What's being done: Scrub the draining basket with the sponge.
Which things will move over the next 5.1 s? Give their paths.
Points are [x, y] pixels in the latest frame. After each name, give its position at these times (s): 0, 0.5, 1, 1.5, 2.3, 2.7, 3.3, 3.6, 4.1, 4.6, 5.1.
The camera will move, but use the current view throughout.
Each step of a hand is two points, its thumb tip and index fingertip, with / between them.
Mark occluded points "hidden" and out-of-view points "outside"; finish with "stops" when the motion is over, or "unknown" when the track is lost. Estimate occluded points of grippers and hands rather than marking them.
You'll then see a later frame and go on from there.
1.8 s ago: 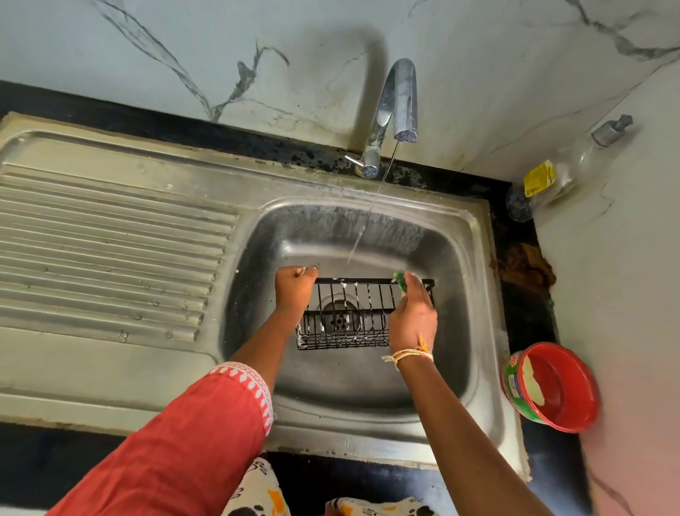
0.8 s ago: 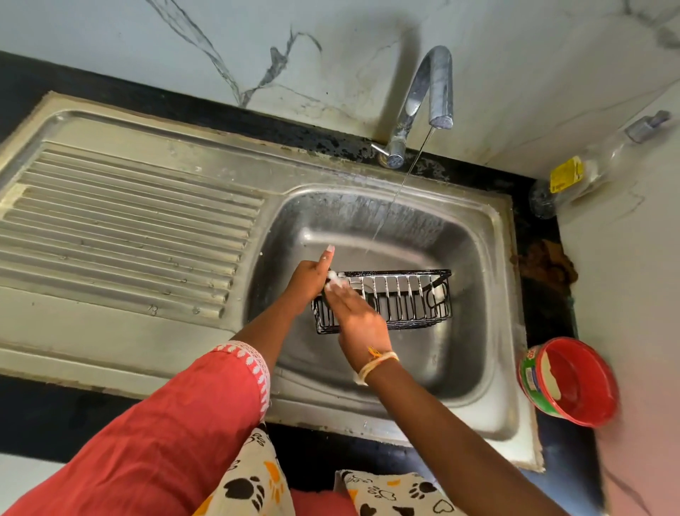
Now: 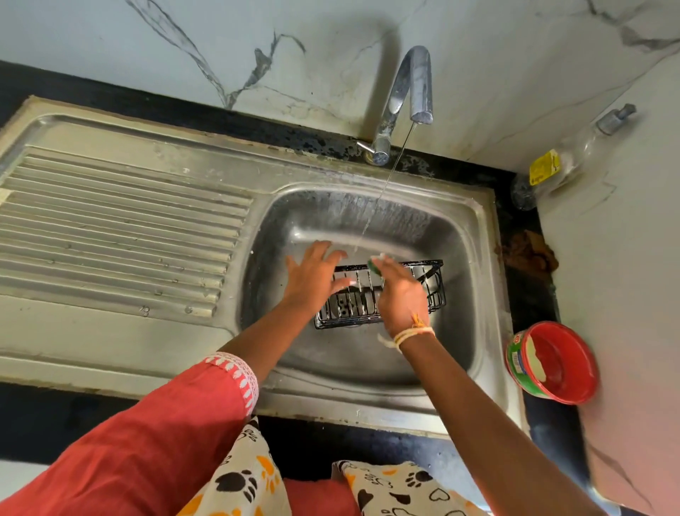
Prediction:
black wire draining basket: [376, 294] [381, 291] [376, 290] [373, 290] [370, 287] [378, 284] [369, 275] [351, 278] stops
green sponge: [376, 265] [390, 288] [418, 286] [415, 303] [434, 262] [454, 287] [388, 272] [407, 235] [367, 224] [376, 202] [364, 211]
left hand: [352, 282]/[345, 258] [366, 274]/[342, 264] [383, 279]/[370, 258] [374, 264]/[371, 267] [392, 265]/[366, 281] [390, 246]/[362, 263] [326, 231]/[349, 255] [316, 218]/[316, 243] [315, 218]/[314, 241] [308, 219]/[312, 238] [303, 219]/[312, 233]
right hand: [393, 296]/[371, 265] [407, 321]/[385, 295] [430, 305]/[413, 280] [430, 334]/[413, 307] [440, 288]/[434, 253] [459, 295]/[459, 268] [391, 282]/[378, 255] [409, 249]/[413, 223] [371, 245]/[357, 227] [386, 212]/[378, 203] [386, 216]/[364, 203]

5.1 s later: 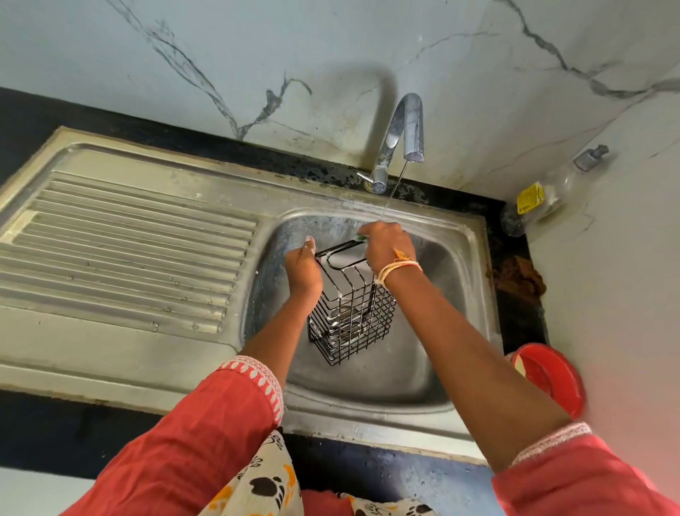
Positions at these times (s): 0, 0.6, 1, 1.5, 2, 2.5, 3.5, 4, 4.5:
black wire draining basket: [351, 301] [347, 288] [335, 300] stops
green sponge: [362, 236] [322, 274] [318, 283] [378, 311] [373, 321] [368, 324] [353, 324] [327, 286] [313, 277]
left hand: [306, 242]/[313, 255] [305, 244]/[306, 261] [306, 251]/[302, 266] [303, 253]/[296, 272] [297, 254]/[293, 272] [295, 255]/[289, 267] [294, 259]/[292, 275] stops
right hand: [382, 242]/[362, 229] [349, 299]/[319, 273] [347, 299]/[320, 273] [376, 325]/[380, 303] [380, 343]/[376, 310] [375, 343]/[368, 317] [365, 347]/[354, 323] [333, 303]/[322, 288] [334, 312]/[322, 288]

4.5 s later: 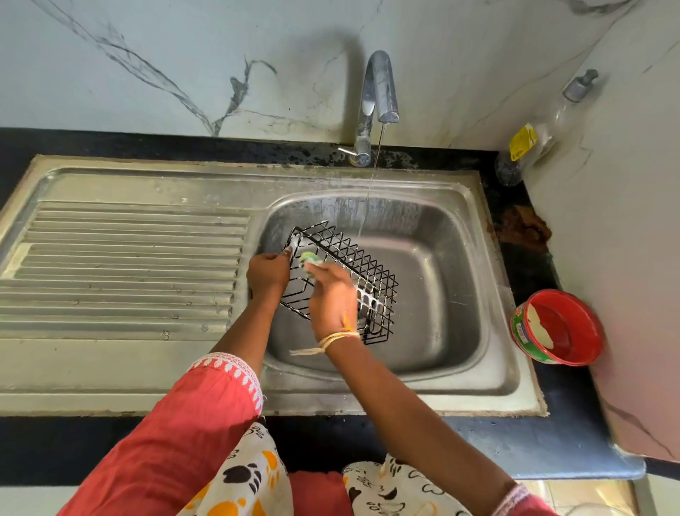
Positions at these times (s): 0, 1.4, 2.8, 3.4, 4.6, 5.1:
green sponge: [311, 262] [392, 282] [368, 300] [361, 331] [358, 274] [309, 215]
right hand: [338, 293]/[323, 271] [394, 293]/[391, 277] [365, 309]/[373, 301] [352, 313]/[360, 306] [348, 245]/[340, 253] [301, 208]/[326, 234]

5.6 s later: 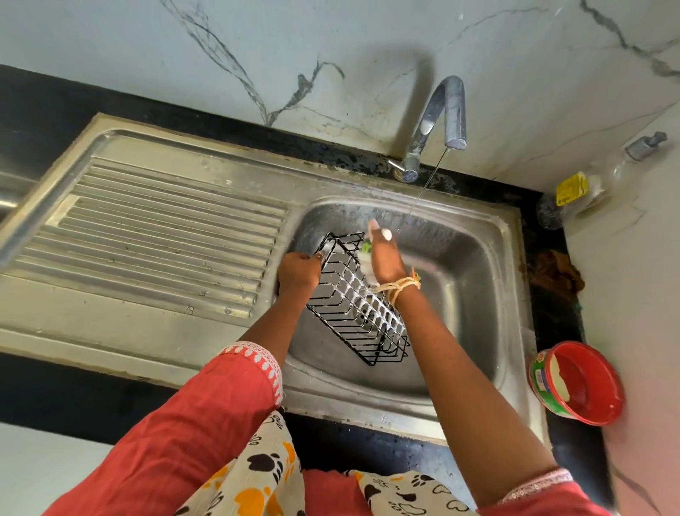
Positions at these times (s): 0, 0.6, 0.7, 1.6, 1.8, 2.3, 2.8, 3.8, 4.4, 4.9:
black wire draining basket: [355, 299] [366, 292] [359, 293] [353, 290] [361, 278] [361, 268] [383, 258] [380, 260] [386, 257] [391, 259]
green sponge: [367, 252] [334, 249] [382, 277] [380, 242] [402, 246] [414, 235] [428, 243] [434, 232] [409, 220] [396, 234]
left hand: [322, 252]/[315, 275] [322, 250]/[318, 269] [320, 251]/[315, 266] [320, 244]/[316, 261] [331, 238]/[326, 261] [326, 218]/[319, 246] [343, 210]/[331, 234] [344, 192]/[349, 213] [340, 197]/[348, 211] [348, 199]/[348, 212]
right hand: [372, 232]/[358, 252] [355, 272]/[344, 246] [390, 300]/[385, 274] [387, 254]/[388, 238] [400, 255]/[400, 236] [410, 240]/[403, 217] [430, 227]/[425, 229] [431, 236]/[429, 222] [397, 228]/[389, 212] [402, 243]/[387, 222]

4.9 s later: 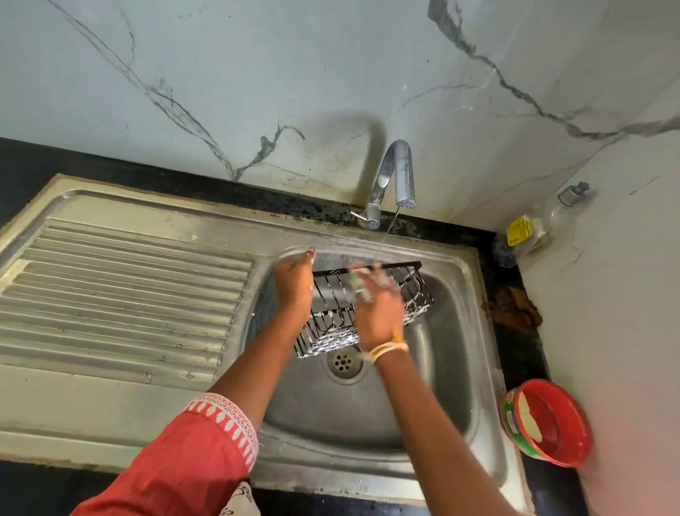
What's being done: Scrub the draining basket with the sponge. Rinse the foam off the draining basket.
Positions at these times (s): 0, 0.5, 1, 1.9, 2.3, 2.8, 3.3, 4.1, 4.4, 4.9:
black wire draining basket: [357, 309] [355, 311] [373, 322] [371, 327] [372, 292] [386, 261] [413, 287] [373, 261] [387, 247] [390, 251]
green sponge: [360, 283] [420, 303] [560, 403] [543, 419] stops
left hand: [312, 251]/[312, 265] [313, 262]/[313, 266] [321, 269]/[322, 264] [332, 305]/[327, 300] [309, 300]/[318, 296] [315, 258]/[341, 268] [362, 245]/[366, 255] [320, 240]/[324, 223] [330, 230]/[337, 204] [336, 227]/[344, 193]
right hand: [366, 292]/[351, 272] [437, 310]/[428, 287] [552, 374]/[565, 384] [383, 333]/[380, 332] [381, 337]/[398, 306] [415, 284]/[462, 273] [369, 263]/[411, 247] [374, 301]/[382, 283] [338, 307]/[329, 277] [373, 290]/[365, 270]

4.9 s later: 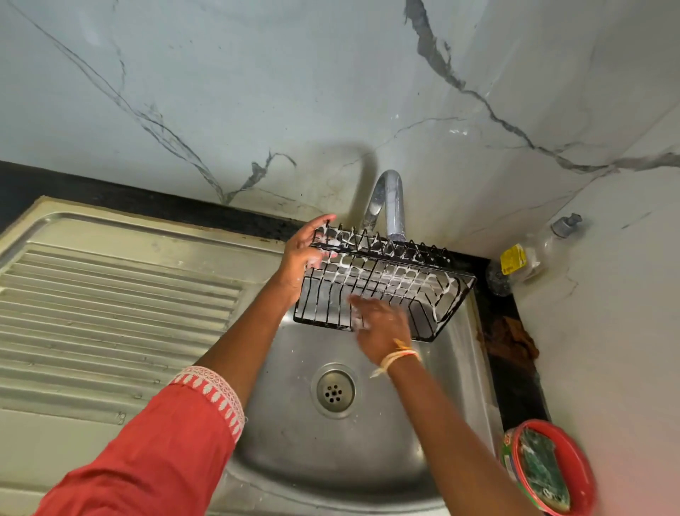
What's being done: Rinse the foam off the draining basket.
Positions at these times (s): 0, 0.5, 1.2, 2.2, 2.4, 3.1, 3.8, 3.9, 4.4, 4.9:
black wire draining basket: [381, 284] [373, 293] [373, 327] [379, 336] [365, 327] [364, 317] [363, 318] [364, 320] [362, 319] [369, 313]
left hand: [325, 260]/[335, 224] [339, 273]/[354, 233] [385, 278]/[396, 255] [335, 310]/[348, 303] [332, 305]/[338, 301] [330, 307]/[333, 292] [328, 313]/[332, 293] [330, 315]/[335, 296] [326, 314]/[331, 285] [327, 318]/[343, 275]
right hand: [364, 321]/[357, 300] [378, 299]/[375, 295] [415, 304]/[413, 289] [356, 297]/[391, 282] [340, 299]/[365, 271] [358, 288]/[391, 271] [333, 298]/[359, 265] [353, 289]/[389, 268] [330, 312]/[350, 277] [365, 280]/[365, 271]

